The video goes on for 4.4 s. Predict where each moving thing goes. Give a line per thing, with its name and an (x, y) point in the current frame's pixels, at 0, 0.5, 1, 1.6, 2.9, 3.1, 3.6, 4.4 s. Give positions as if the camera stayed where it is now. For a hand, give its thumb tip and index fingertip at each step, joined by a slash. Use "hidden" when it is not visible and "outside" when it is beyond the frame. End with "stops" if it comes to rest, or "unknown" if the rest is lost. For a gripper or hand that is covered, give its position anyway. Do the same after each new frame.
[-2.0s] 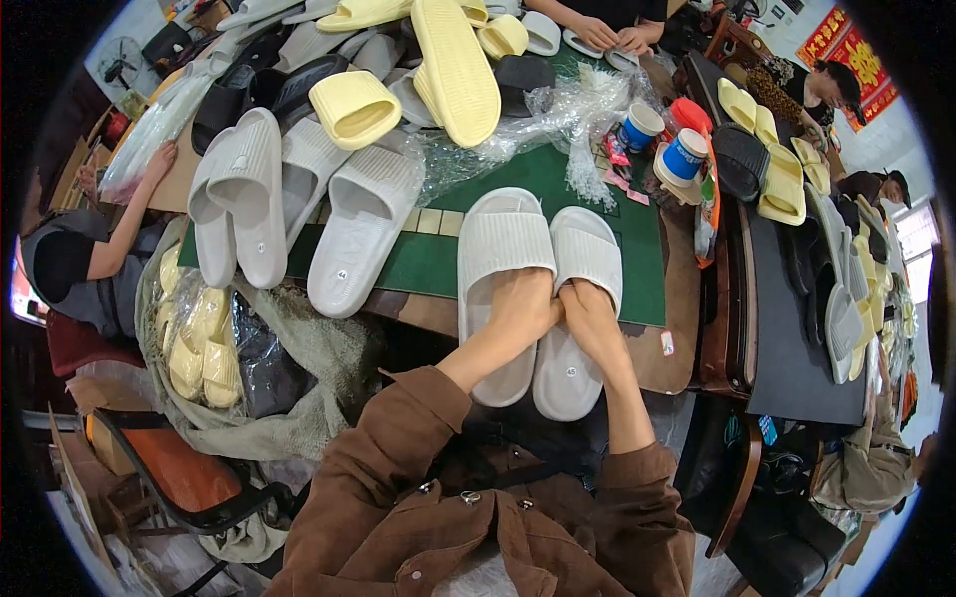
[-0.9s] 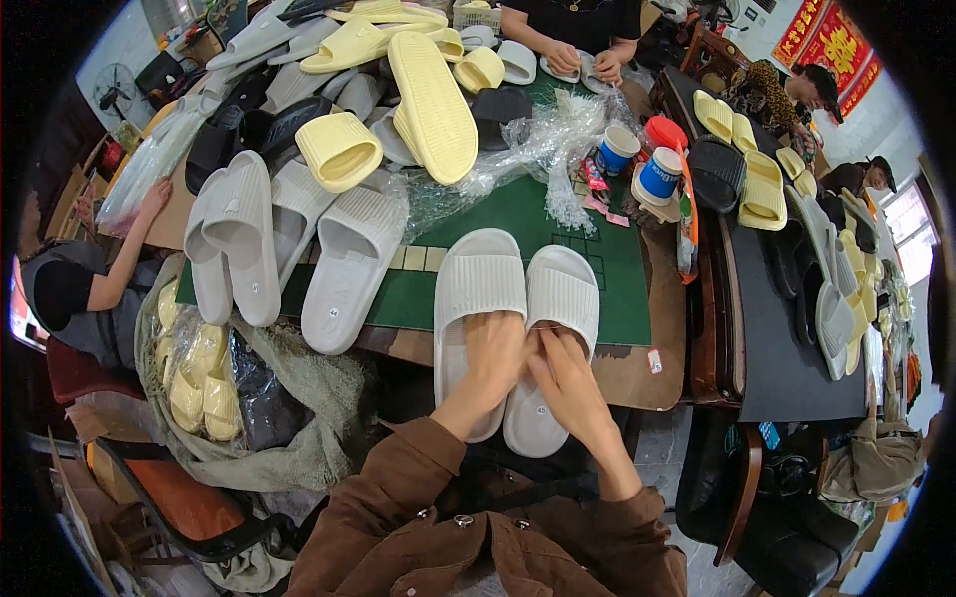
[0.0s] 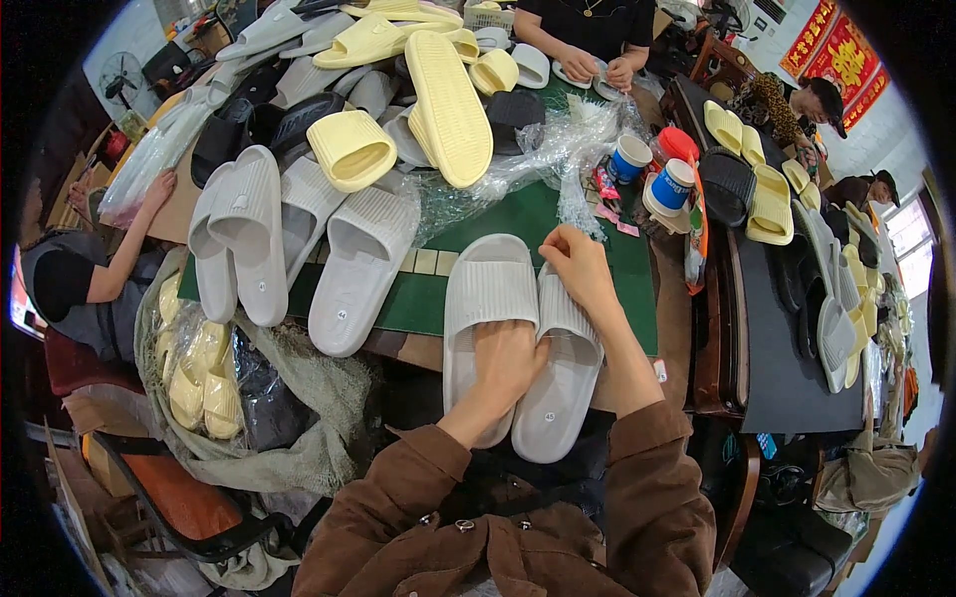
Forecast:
left hand: (543, 335)/(526, 327) (545, 336)/(525, 319) (530, 303)/(529, 289) (540, 244)/(541, 244) (527, 247)/(531, 243) stops
right hand: (545, 248)/(551, 245) (523, 248)/(528, 246) (562, 229)/(565, 227) (560, 230)/(560, 227) (549, 237)/(545, 238) (572, 228)/(563, 231) (548, 237)/(540, 243) (544, 243)/(539, 243)

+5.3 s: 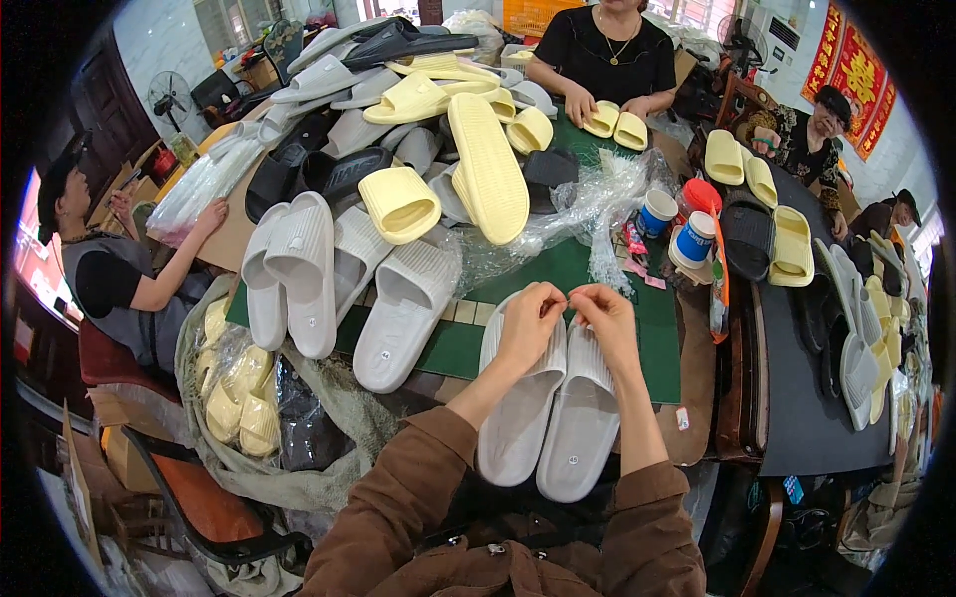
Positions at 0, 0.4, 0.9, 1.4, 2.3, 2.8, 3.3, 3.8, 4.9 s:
left hand: (560, 305)/(558, 302) (560, 304)/(558, 302) (558, 297)/(558, 291) (577, 288)/(575, 282) (564, 297)/(563, 291) (564, 297)/(564, 294) (561, 304)/(562, 304) (560, 304)/(561, 304) (770, 502)/(829, 463)

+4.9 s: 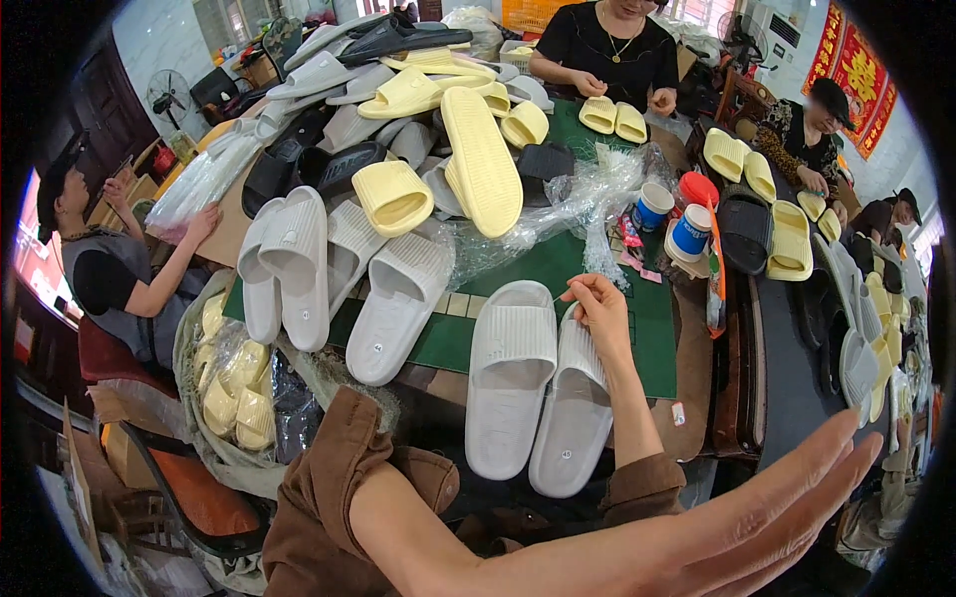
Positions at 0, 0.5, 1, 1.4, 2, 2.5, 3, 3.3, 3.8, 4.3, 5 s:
left hand: (765, 500)/(828, 459) (644, 342)/(654, 314) (563, 289)/(563, 287) (558, 290)/(558, 288) (556, 291)/(556, 285) (555, 290)/(556, 286) (551, 291)/(553, 289) (549, 291)/(551, 290) (550, 289)/(552, 291) (550, 290)/(551, 291) (557, 285)/(556, 282)
right hand: (576, 282)/(570, 283) (591, 285)/(587, 282) (582, 279)/(577, 274) (574, 284)/(570, 280) (577, 284)/(576, 282) (572, 285)/(570, 283) (590, 277)/(587, 273) (591, 275)/(581, 269) (577, 283)/(567, 275) (583, 280)/(576, 275) (567, 292)/(560, 288)

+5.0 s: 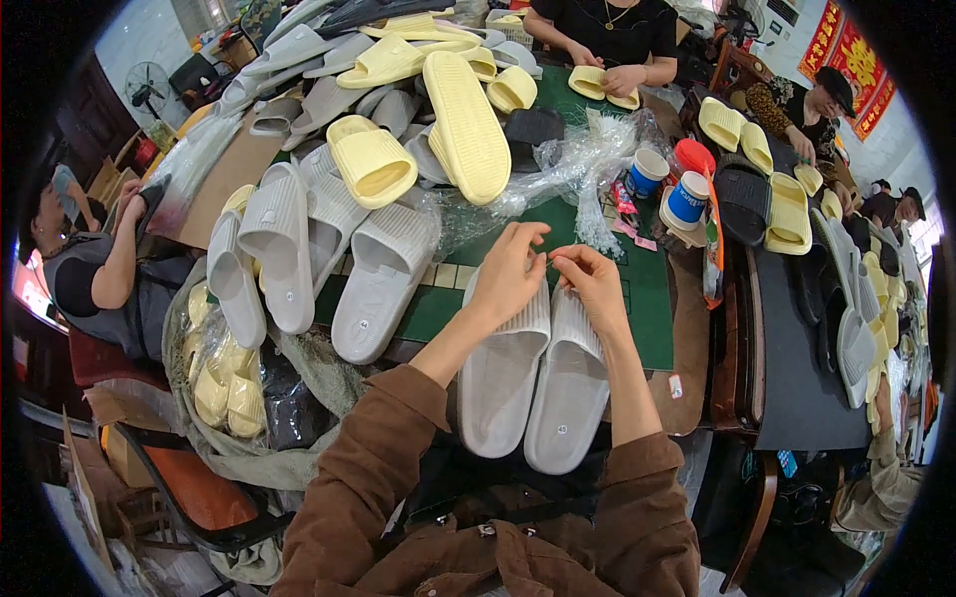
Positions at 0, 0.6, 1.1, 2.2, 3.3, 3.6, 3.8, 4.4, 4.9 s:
right hand: (558, 261)/(551, 257) (557, 261)/(552, 258) (570, 252)/(563, 248) (580, 249)/(572, 243) (569, 252)/(559, 243) (568, 253)/(557, 245) (566, 256)/(556, 247) (564, 256)/(557, 252) (571, 251)/(565, 247)

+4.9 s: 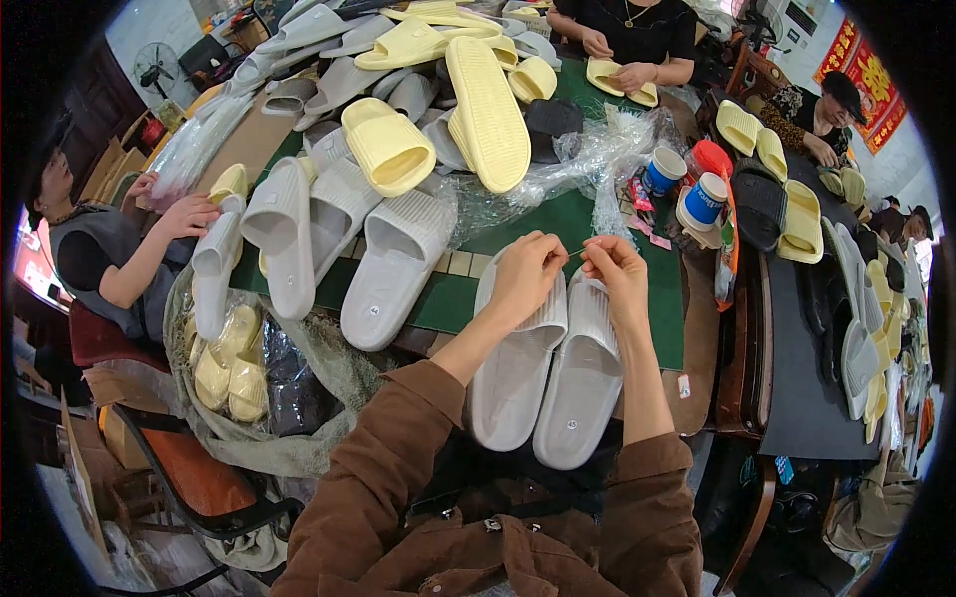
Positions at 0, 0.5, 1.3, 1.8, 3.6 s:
thin plastic loop tie: (577, 252) (581, 245) (580, 249) (574, 257) (640, 275)
left hand: (561, 261)/(559, 259) (562, 258)/(563, 253) (559, 256)/(559, 251) (556, 260)/(555, 257) (540, 253)/(546, 248)
right hand: (589, 246)/(583, 242) (605, 235)/(599, 232) (598, 243)/(592, 237) (589, 247)/(586, 246) (760, 243)/(756, 233)

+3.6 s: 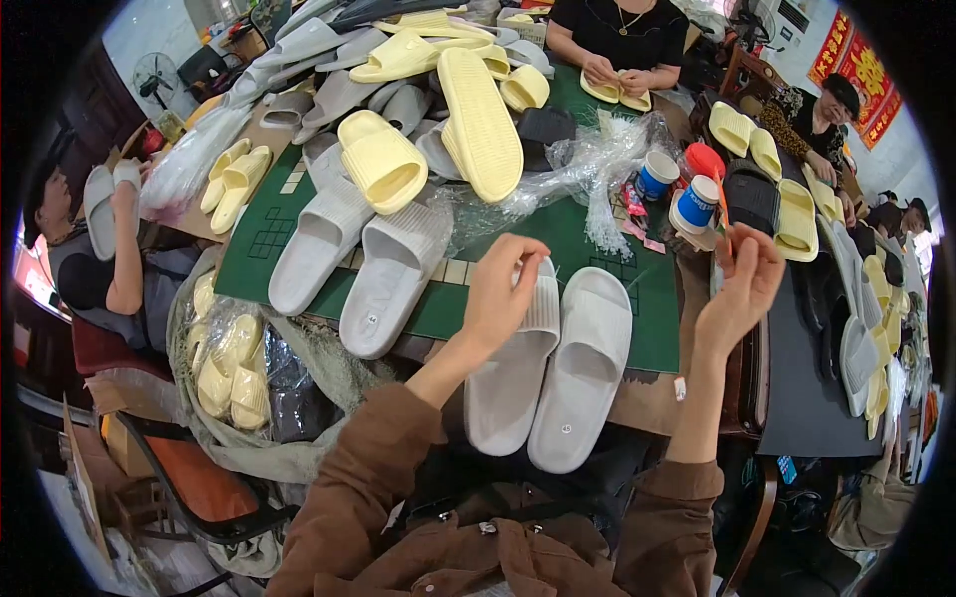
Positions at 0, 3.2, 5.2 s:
grey slide slipper: (509, 357) (282, 206) (272, 242)
grey slide slipper: (581, 369) (353, 215) (333, 195)
left hand: (535, 259)/(540, 255) (318, 209)/(310, 207) (385, 293)/(405, 259)

